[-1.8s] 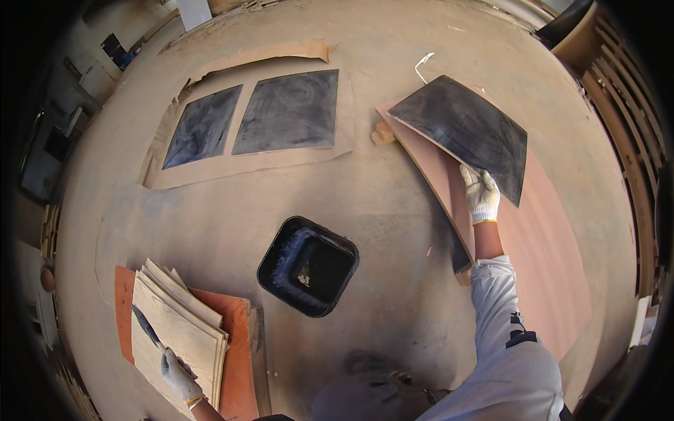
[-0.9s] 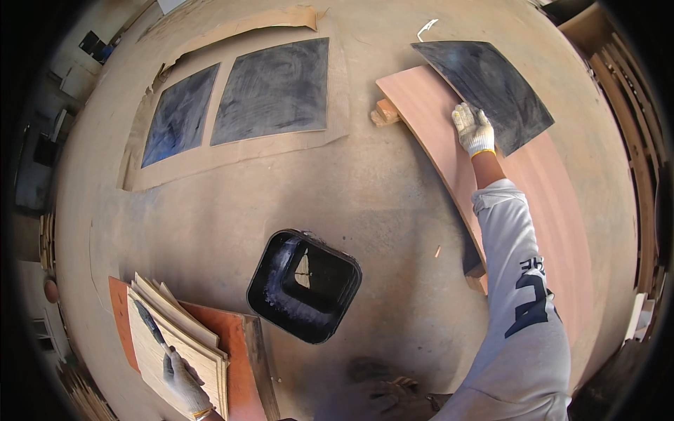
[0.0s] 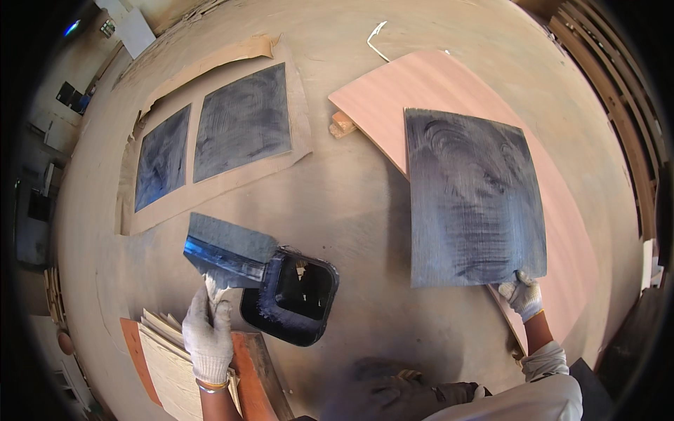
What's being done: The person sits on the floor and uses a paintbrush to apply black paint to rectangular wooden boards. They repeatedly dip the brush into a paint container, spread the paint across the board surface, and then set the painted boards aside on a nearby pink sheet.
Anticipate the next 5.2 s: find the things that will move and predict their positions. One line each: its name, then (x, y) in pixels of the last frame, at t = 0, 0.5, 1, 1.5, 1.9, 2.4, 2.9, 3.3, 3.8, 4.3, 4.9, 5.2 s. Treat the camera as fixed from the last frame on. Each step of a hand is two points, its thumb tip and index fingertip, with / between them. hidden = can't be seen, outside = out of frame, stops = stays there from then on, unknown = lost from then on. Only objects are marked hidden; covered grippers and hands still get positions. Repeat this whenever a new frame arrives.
black-painted wooden board: (474, 195) (483, 228) stops
wide paintbrush: (224, 265) (388, 236) (416, 204) (444, 148) (431, 146) (438, 147) (520, 144) (441, 166) (500, 153) (412, 225) (358, 291) (333, 285)
left hand: (223, 306)/(209, 288) (388, 288)/(375, 261) (418, 324)/(419, 288) (371, 361)/(373, 345) (359, 356)/(360, 342) (353, 359)/(354, 345) (344, 357)/(344, 343) (355, 355)/(355, 341) (357, 361)/(358, 345) (380, 342)/(381, 324) (379, 333)/(388, 322) (354, 335)/(363, 326)
right hand: (524, 269)/(511, 266) (446, 291)/(438, 271) (429, 238)/(430, 221) (459, 173)/(464, 173) (442, 161)/(436, 153) (449, 156)/(452, 154) (506, 157)/(508, 158) (455, 184)/(456, 177) (504, 166)/(509, 167) (427, 267)/(428, 246) (385, 346)/(386, 316) (477, 330)/(483, 317)

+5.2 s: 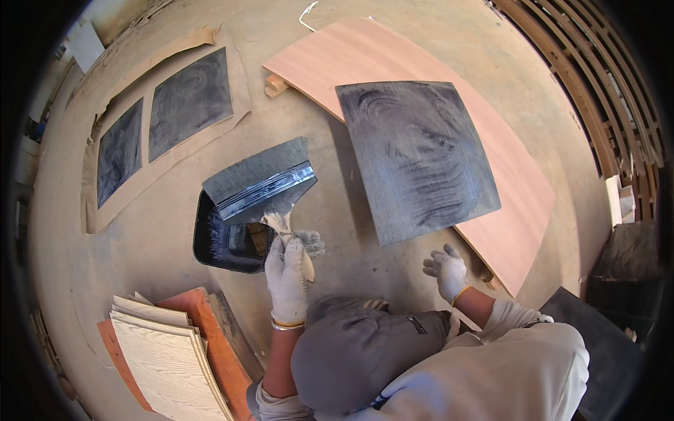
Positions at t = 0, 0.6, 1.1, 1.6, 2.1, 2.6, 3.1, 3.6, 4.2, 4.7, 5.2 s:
black-painted wooden board: (417, 154) (405, 119) (371, 68) (383, 50) (364, 34) (359, 22) (297, 71) stops
wide paintbrush: (268, 194) (239, 244) (232, 243) (244, 218) (242, 202) (197, 227) (211, 244) (227, 216) (251, 207) (244, 220) (248, 222)
left hand: (294, 242)/(304, 236) (268, 286)/(275, 281) (269, 279)/(277, 272) (272, 264)/(279, 255) (267, 241)/(274, 239) (221, 263)/(238, 262) (245, 270)/(260, 276) (263, 314)/(249, 309) (203, 415)/(211, 420) outside outside
right hand: (433, 252)/(437, 241) (445, 173)/(443, 176) (413, 113)/(436, 107) (381, 108)/(416, 86) (376, 81)/(404, 60) (380, 78)/(402, 58) (287, 241)/(262, 220) (247, 233)/(245, 232) (288, 195)/(287, 188) (263, 212)/(264, 204) (263, 210)/(263, 204)

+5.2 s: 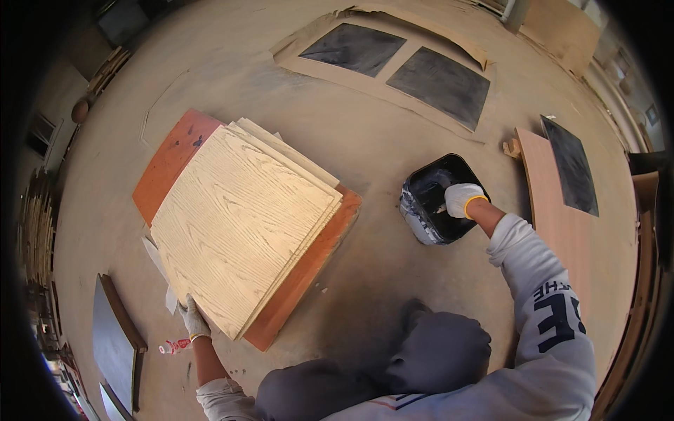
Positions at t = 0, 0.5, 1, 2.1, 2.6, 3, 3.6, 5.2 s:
wide paintbrush: (435, 203) (449, 205) (463, 211) (436, 150) (265, 239) (207, 207) (205, 207) (172, 223)
left hand: (188, 293)/(182, 293) (191, 290)/(182, 301) (196, 287)/(187, 299) (196, 287)/(186, 299) (198, 289)/(186, 303) (201, 287)/(191, 299) (203, 289)/(194, 304) (204, 286)/(196, 299)
right hand: (456, 209)/(455, 205) (466, 203)/(461, 198) (475, 209)/(473, 204) (474, 173)/(457, 178) (297, 233)/(278, 223) (231, 207)/(222, 196) (218, 201)/(221, 194) (182, 220)/(184, 214)

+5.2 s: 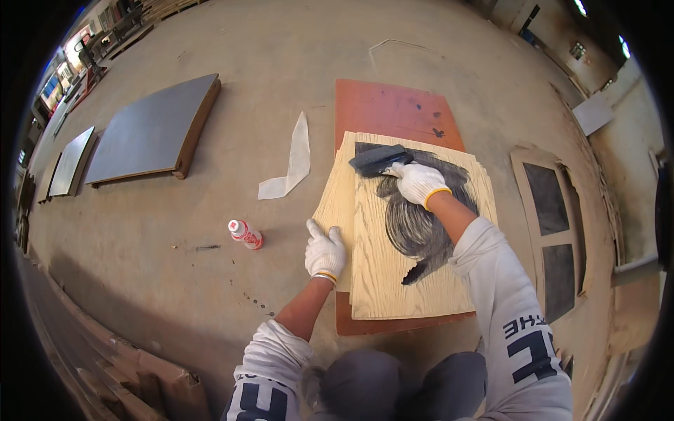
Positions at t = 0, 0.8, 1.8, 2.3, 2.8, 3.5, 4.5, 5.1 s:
wide paintbrush: (384, 163) (390, 208) (379, 266) (384, 263) (391, 273) (398, 292) (421, 242) (403, 288)
left hand: (336, 230)/(306, 223) (334, 229)/(306, 219) (326, 229)/(305, 218) (329, 225)/(307, 215) (326, 225)/(306, 215) stops
right hand: (403, 179)/(399, 172) (429, 210)/(409, 206) (408, 266)/(402, 258) (411, 269)/(403, 259) (421, 275)/(412, 266) (424, 305)/(419, 293) (450, 209)/(450, 210) (397, 246)/(400, 237)

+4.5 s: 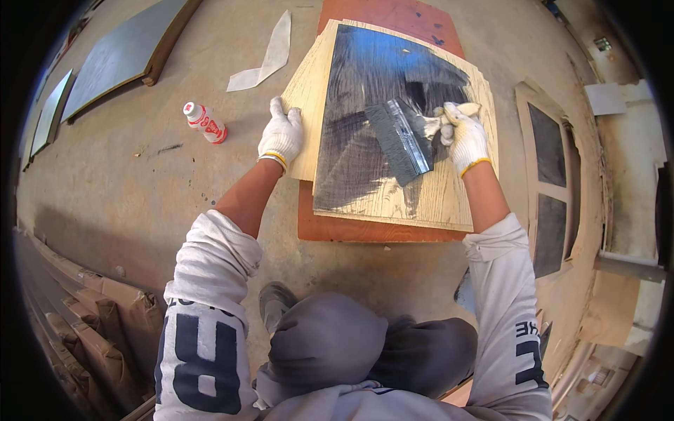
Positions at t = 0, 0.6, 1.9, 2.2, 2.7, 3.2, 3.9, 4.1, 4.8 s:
wide paintbrush: (409, 138) (381, 184) (458, 205) (453, 195) (481, 205) (478, 203) (431, 181) (465, 171) (462, 158)
left hand: (295, 109)/(275, 99) (293, 109)/(272, 100) (287, 108)/(267, 99) (284, 106)/(266, 97) (277, 106)/(262, 97) (283, 105)/(268, 96) (283, 108)/(268, 99) (286, 109)/(270, 99) (419, 135)/(457, 97)
right hand: (446, 105)/(445, 106) (377, 128)/(383, 120) (471, 162)/(476, 155) (460, 148)/(464, 140) (491, 160)/(491, 153) (489, 155)/(487, 150) (429, 131)/(432, 122) (473, 127)/(476, 124) (416, 142)/(423, 126)

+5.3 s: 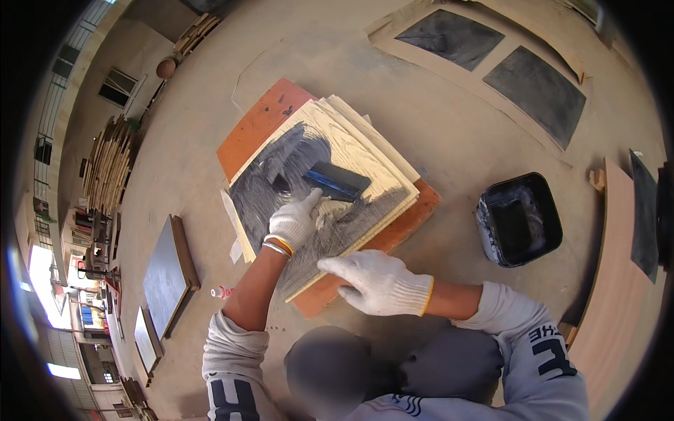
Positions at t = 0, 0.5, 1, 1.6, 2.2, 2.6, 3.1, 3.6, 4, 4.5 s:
wide paintbrush: (334, 185) (349, 161) (375, 182) (336, 140) (343, 136) (313, 113) (320, 127) (315, 114) (291, 127) (294, 130)
left hand: (315, 210)/(316, 187) (322, 180)/(334, 164) (345, 205)/(359, 187) (311, 154)/(323, 143) (317, 147)/(328, 138) (291, 123)/(299, 117) (293, 137)/(304, 128) (296, 121)/(301, 116) (286, 139)/(284, 137) (302, 144)/(299, 148)
right hand: (343, 288)/(326, 264) (482, 276)/(475, 247) (504, 254)/(501, 219) (443, 282)/(439, 245) (449, 276)/(447, 242) (442, 272)/(439, 237) (440, 281)/(434, 256) (441, 291)/(438, 251) (433, 270)/(424, 232) (432, 278)/(421, 239)

